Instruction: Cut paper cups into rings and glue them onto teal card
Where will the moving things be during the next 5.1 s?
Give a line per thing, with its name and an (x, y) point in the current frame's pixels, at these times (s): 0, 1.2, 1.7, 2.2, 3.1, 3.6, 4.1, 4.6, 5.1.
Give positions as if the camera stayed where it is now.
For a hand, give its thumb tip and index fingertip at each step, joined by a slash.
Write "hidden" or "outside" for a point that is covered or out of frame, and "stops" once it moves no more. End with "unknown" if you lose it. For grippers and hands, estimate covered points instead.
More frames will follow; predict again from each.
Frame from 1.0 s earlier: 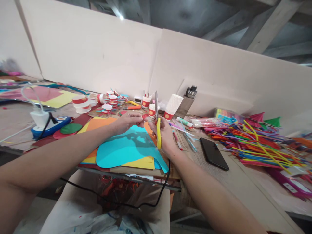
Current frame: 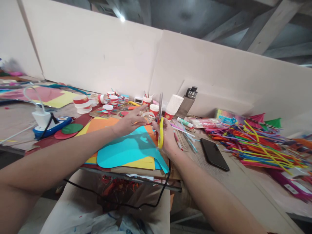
red and white paper cup ring: (148, 119) (139, 129) stops
left hand: (147, 123)/(148, 125) (142, 135)/(142, 126) (131, 118)/(130, 119) (130, 115)/(129, 116) (140, 119)/(134, 118) (138, 112)/(133, 114) (132, 125)/(130, 120) (134, 124)/(130, 121) (129, 122)/(124, 118)

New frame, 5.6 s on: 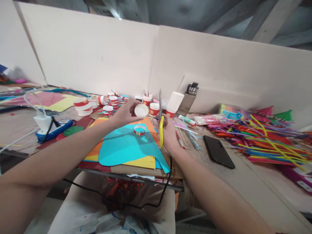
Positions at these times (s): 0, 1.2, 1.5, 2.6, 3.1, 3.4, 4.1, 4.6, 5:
yellow-handled scissors: (161, 118) (158, 118) (154, 120) (153, 119) (152, 120) (152, 120) (153, 119) stops
cut-down paper cup base: (141, 111) (143, 108) (140, 105) stops
left hand: (143, 119)/(142, 105) (144, 115)/(146, 104) (142, 113)/(140, 99) (145, 114)/(135, 100) (147, 116)/(134, 102) (146, 115)/(134, 101) (143, 112)/(134, 99) (143, 114)/(138, 102) (140, 111)/(138, 100)
right hand: (153, 119)/(156, 114) (151, 120)/(154, 114) (150, 124)/(152, 118) (150, 124)/(152, 118) (149, 124)/(151, 118) (151, 125)/(150, 119) (158, 127)/(153, 119) (159, 128)/(154, 118) (160, 128)/(154, 120)

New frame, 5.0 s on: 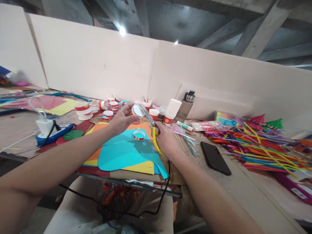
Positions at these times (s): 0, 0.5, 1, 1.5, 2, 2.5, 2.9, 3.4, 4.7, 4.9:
cut-down paper cup base: (138, 110) (140, 113) (139, 111) (140, 115) (138, 112) (140, 117) (137, 116) (140, 120) stops
left hand: (140, 117)/(139, 106) (141, 119)/(141, 110) (138, 115)/(141, 109) (137, 117)/(143, 112) (134, 110)/(141, 111) (134, 115)/(143, 116) (133, 109)/(141, 116) (136, 115)/(143, 119) (134, 117)/(141, 119) (133, 115)/(142, 119)

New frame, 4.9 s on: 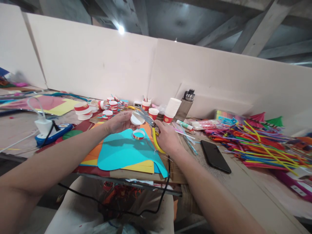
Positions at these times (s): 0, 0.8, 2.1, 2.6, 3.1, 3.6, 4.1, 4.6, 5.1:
yellow-handled scissors: (153, 124) (152, 125) (152, 125) (152, 125) (152, 126) (151, 127) (160, 121) (160, 121) (156, 122)
left hand: (132, 114)/(142, 118) (134, 114)/(140, 119) (130, 107)/(141, 118) (135, 110)/(140, 124) (138, 112)/(139, 125) (137, 111)/(140, 125) (134, 111)/(143, 113) (141, 127)/(143, 112) (141, 124)/(143, 111)
right hand: (158, 131)/(153, 122) (157, 132)/(152, 122) (158, 131)/(153, 122) (156, 133)/(152, 121) (155, 132)/(151, 121) (157, 133)/(151, 123) (157, 123)/(157, 120) (154, 123)/(155, 119) (152, 126)/(154, 120)

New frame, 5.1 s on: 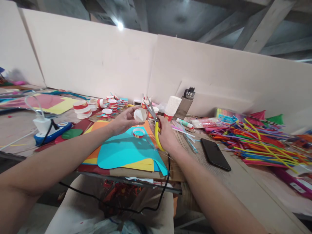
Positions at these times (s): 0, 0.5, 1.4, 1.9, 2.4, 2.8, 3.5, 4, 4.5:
left hand: (141, 123)/(142, 109) (142, 123)/(140, 109) (142, 125)/(140, 112) (140, 124)/(141, 110) (140, 124)/(143, 112) (139, 124)/(143, 112) (137, 124)/(143, 119) (134, 119)/(143, 115) (134, 120)/(142, 121)
right hand: (151, 124)/(154, 118) (152, 129)/(153, 120) (153, 129)/(152, 121) stops

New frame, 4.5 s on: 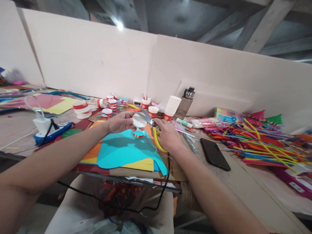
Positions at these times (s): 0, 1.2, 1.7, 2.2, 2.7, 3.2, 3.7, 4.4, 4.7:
yellow-handled scissors: (153, 124) (151, 126) (152, 127) (159, 119) (159, 120) (157, 122) (153, 124) stops
cut-down paper cup base: (139, 120) (136, 125) (136, 127) (138, 116) (136, 112) (137, 113) (138, 116) (139, 119) (138, 119)
left hand: (134, 120)/(142, 120) (130, 121)/(139, 126) (130, 124)/(141, 127) (133, 119)/(141, 109) (136, 114)/(137, 105) (138, 117)/(138, 107) (136, 108)/(144, 114) (136, 109)/(143, 118) (133, 107)/(141, 120)
right hand: (154, 130)/(152, 120) (153, 132)/(150, 123) (151, 131)/(149, 123) (154, 124)/(156, 121) (154, 124)/(155, 123) (152, 126)/(153, 124) (152, 129)/(153, 120) stops

